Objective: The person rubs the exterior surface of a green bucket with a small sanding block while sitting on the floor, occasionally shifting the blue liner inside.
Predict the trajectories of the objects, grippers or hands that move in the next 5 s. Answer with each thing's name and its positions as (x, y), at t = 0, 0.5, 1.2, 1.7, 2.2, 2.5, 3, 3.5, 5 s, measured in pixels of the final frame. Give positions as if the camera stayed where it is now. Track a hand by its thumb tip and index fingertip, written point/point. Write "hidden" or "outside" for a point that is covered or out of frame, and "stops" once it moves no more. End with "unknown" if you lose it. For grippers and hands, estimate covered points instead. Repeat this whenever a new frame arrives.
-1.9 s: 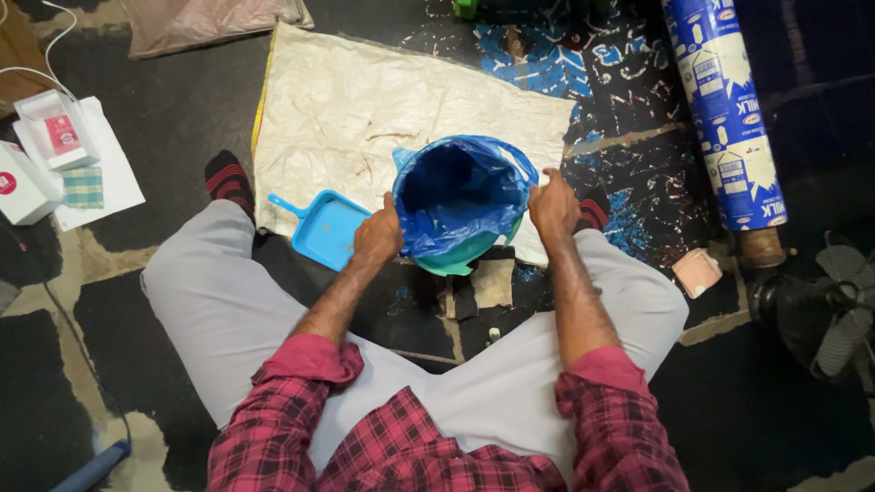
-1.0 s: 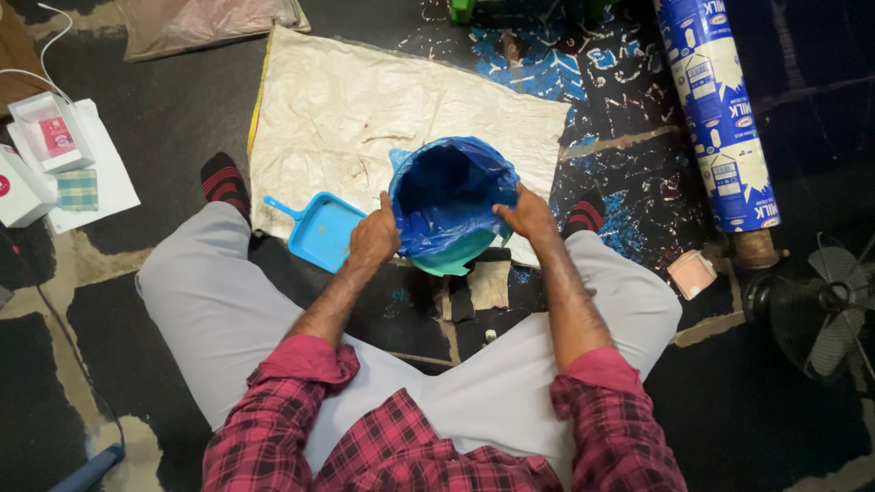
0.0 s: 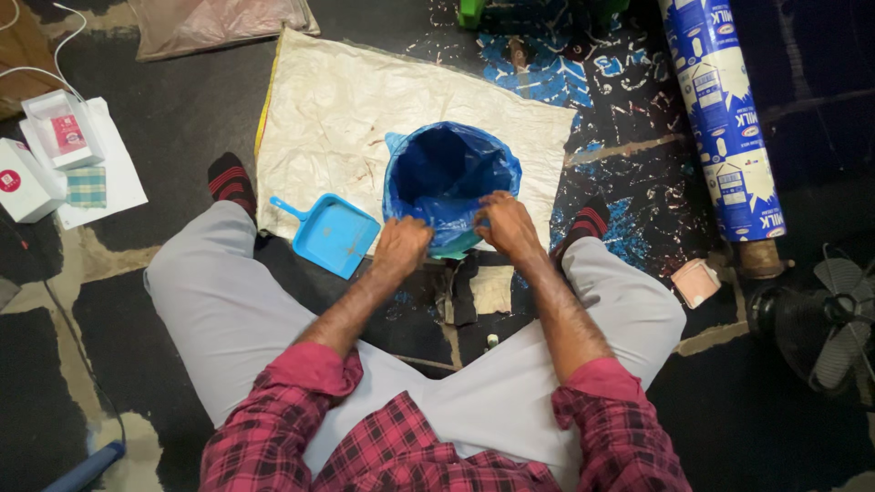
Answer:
green plastic bucket: (451, 193) (450, 192) (453, 189) (452, 188) (452, 183) (453, 183) (447, 169) (454, 166) (461, 171)
blue plastic liner bag: (451, 186) (451, 187) (452, 184) (450, 182) (450, 177) (452, 178) (445, 165) (453, 161) (464, 167)
left hand: (423, 241)/(427, 235) (424, 268)/(426, 259) (431, 265)/(437, 231) (430, 250)/(433, 249) (439, 260)/(434, 252) (442, 257)/(438, 240) (449, 265)/(443, 226) (440, 254)/(435, 218) (423, 234)/(419, 216)
right hand: (477, 234)/(472, 221) (472, 231)/(470, 214) (460, 250)/(465, 236) (462, 255)/(461, 228) (465, 253)/(468, 241) (467, 257)/(470, 243) (462, 250)/(478, 208) (461, 230)/(483, 197) (478, 227)/(481, 218)

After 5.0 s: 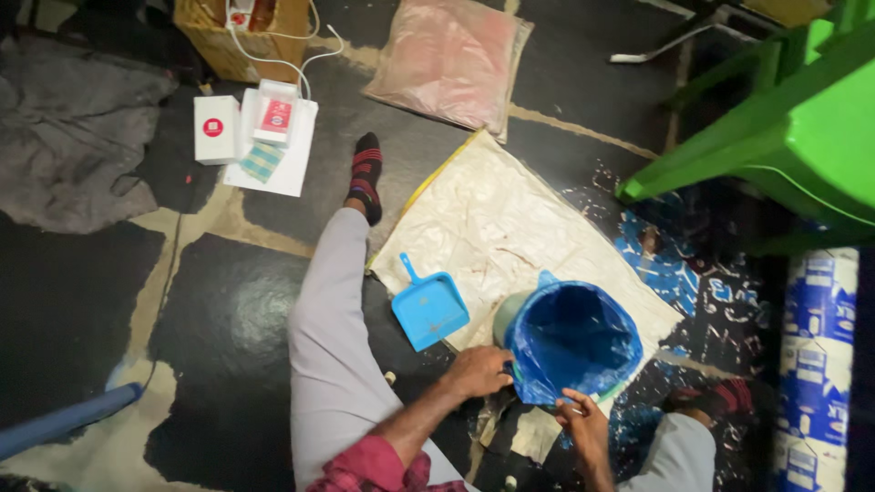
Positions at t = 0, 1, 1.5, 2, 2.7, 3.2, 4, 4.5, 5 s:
green plastic bucket: (569, 342) (574, 353) (583, 359) (587, 355) (578, 356) stops
blue plastic liner bag: (574, 340) (564, 340) (573, 344) (579, 340) (571, 338) (567, 341) (567, 333) (565, 327) (556, 336)
left hand: (510, 382)/(513, 361) (524, 408)/(543, 385) (531, 408)/(541, 401) (559, 425)/(561, 408) (528, 405)/(549, 390) (526, 409)/(543, 392) (523, 372)/(501, 380) (516, 357)/(501, 367) (520, 340)/(497, 312)
right hand: (557, 398)/(562, 388) (561, 401)/(557, 400) (557, 391)/(550, 403) (571, 386)/(568, 401) (581, 396)/(571, 404) (590, 398)/(588, 402) (600, 400)/(594, 399) (587, 395)/(581, 398) (584, 389)/(574, 399)

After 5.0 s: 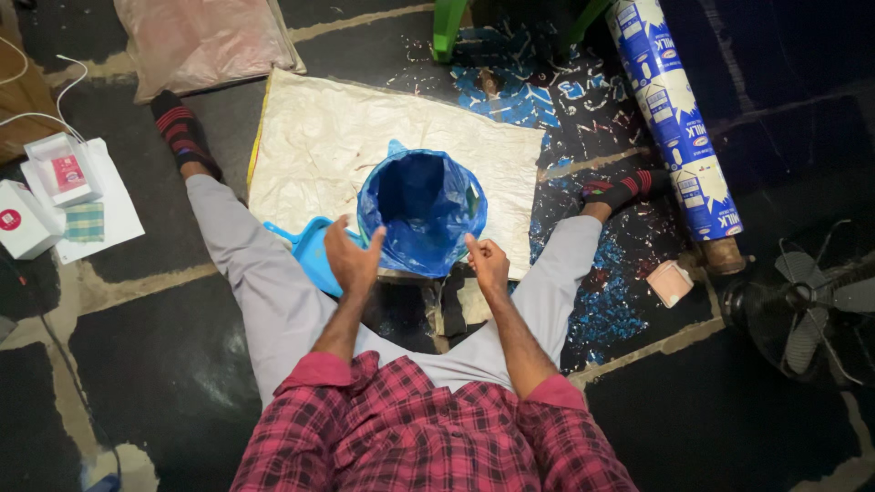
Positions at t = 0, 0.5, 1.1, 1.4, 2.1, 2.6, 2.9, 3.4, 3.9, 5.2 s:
left hand: (380, 232)/(347, 221) (422, 277)/(435, 262) (429, 283)/(440, 268) (433, 283)/(433, 274) (422, 255)/(417, 242) (367, 229)/(359, 246) (377, 232)/(365, 244) (363, 238)/(359, 245) (366, 252)/(366, 248) (437, 282)/(426, 266)
right hand: (467, 239)/(468, 252) (463, 248)/(462, 252) (484, 248)/(478, 251) (483, 243)/(480, 251) (478, 241)/(478, 243) (484, 240)/(481, 244) (484, 241)/(480, 246) (465, 253)/(464, 257) (470, 252)/(464, 262) (479, 239)/(478, 243)

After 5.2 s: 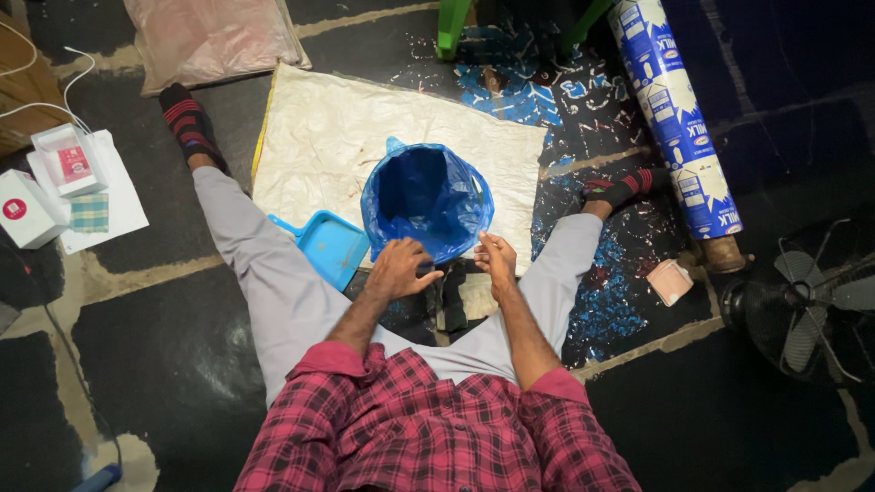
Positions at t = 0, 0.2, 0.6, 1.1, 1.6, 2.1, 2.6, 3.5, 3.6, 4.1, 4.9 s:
green plastic bucket: (427, 205) (427, 205) (427, 205) (427, 204) (428, 205) (434, 208) (456, 225) (455, 209) (454, 210) (465, 239) (464, 216)
blue plastic liner bag: (427, 204) (427, 202) (426, 203) (427, 204) (428, 205) (434, 206) (468, 223) (457, 208) (456, 208) (470, 241) (465, 216)
left hand: (439, 275)/(429, 260) (438, 272)/(432, 252) (411, 239)/(403, 227) (369, 224)/(366, 234) (374, 229)/(372, 242) (385, 236)/(381, 248) (426, 265)/(417, 261) (391, 228)/(381, 237) (391, 229)/(382, 238) (410, 244)/(402, 240) (410, 235)/(404, 243)
right hand: (482, 234)/(480, 239) (487, 236)/(482, 239) (494, 229)/(497, 229) (477, 231)/(493, 217) (484, 235)/(481, 240) (497, 238)/(499, 240) (443, 249)/(447, 242) (425, 295)/(438, 275) (424, 296)/(438, 270) (420, 261)/(429, 246) (429, 234)/(432, 224)

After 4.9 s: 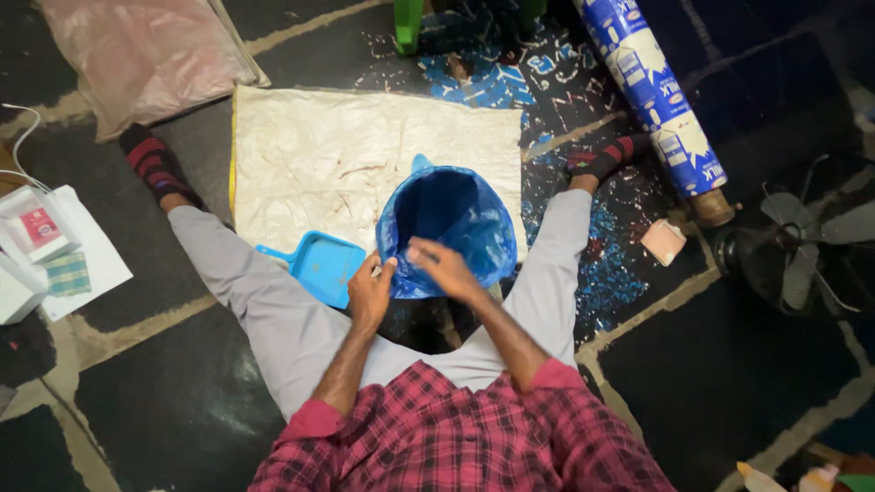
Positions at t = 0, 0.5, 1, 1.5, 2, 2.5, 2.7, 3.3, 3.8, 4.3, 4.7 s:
green plastic bucket: (446, 232) (430, 237) (427, 246) (445, 254) (477, 272) (435, 246) (430, 253) (435, 253) (428, 259) (433, 269) (430, 267)
blue plastic liner bag: (447, 231) (435, 235) (428, 245) (450, 254) (480, 273) (439, 246) (439, 252) (446, 249) (431, 255) (433, 264) (433, 263)
left hand: (393, 260)/(389, 267) (388, 253)/(377, 258) (374, 254)/(366, 271) (397, 276)/(384, 292) (413, 291)/(396, 307) (395, 271)/(387, 287) (399, 272)/(386, 285) (375, 264)/(376, 271) (375, 258)/(371, 271) (392, 271)/(372, 288) (385, 272)/(372, 283)
right hand: (412, 256)/(415, 242) (421, 300)/(413, 287) (406, 321)/(411, 285) (411, 281)/(414, 253) (420, 276)/(437, 266) (411, 265)/(410, 251) (402, 275)/(403, 256) (400, 292)/(406, 285) (415, 328)/(405, 299) (402, 302)/(405, 279) (405, 300)/(411, 272)

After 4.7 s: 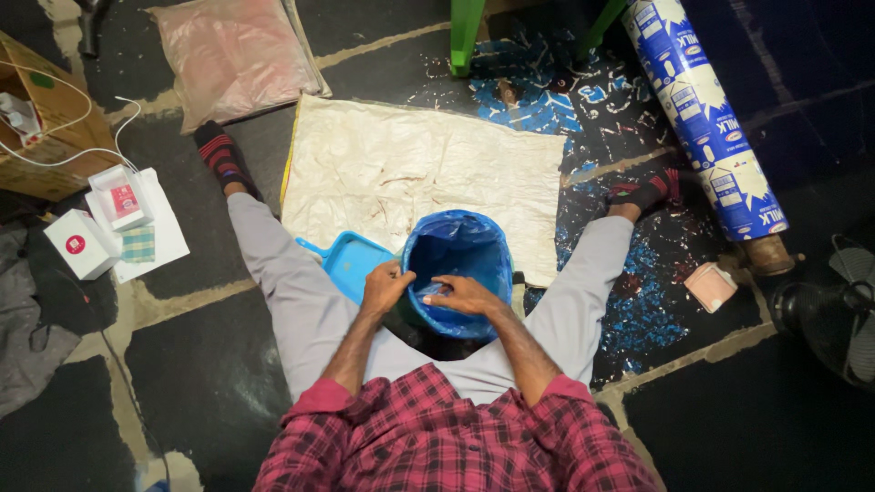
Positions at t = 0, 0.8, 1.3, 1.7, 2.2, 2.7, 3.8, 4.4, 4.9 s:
green plastic bucket: (455, 275) (469, 208) (477, 231) (481, 248) (481, 256) (480, 236) (467, 193) (458, 246) (452, 268)
blue plastic liner bag: (458, 271) (471, 207) (480, 232) (481, 250) (481, 257) (480, 236) (466, 193) (458, 249) (452, 273)
left hand: (412, 274)/(399, 284) (408, 218)/(393, 234) (423, 230)/(405, 237) (420, 235)/(403, 241) (418, 240)/(405, 243) (415, 234)/(405, 239) (403, 213)/(406, 218) (408, 199)/(391, 184) (422, 218)/(414, 188)
right hand: (427, 303)/(437, 278) (452, 241)/(456, 204) (448, 235)/(457, 204) (442, 238)/(459, 218) (458, 236)/(483, 232) (464, 217)/(478, 188) (530, 193)/(532, 188) (520, 212)/(507, 200) (496, 222)/(479, 202)

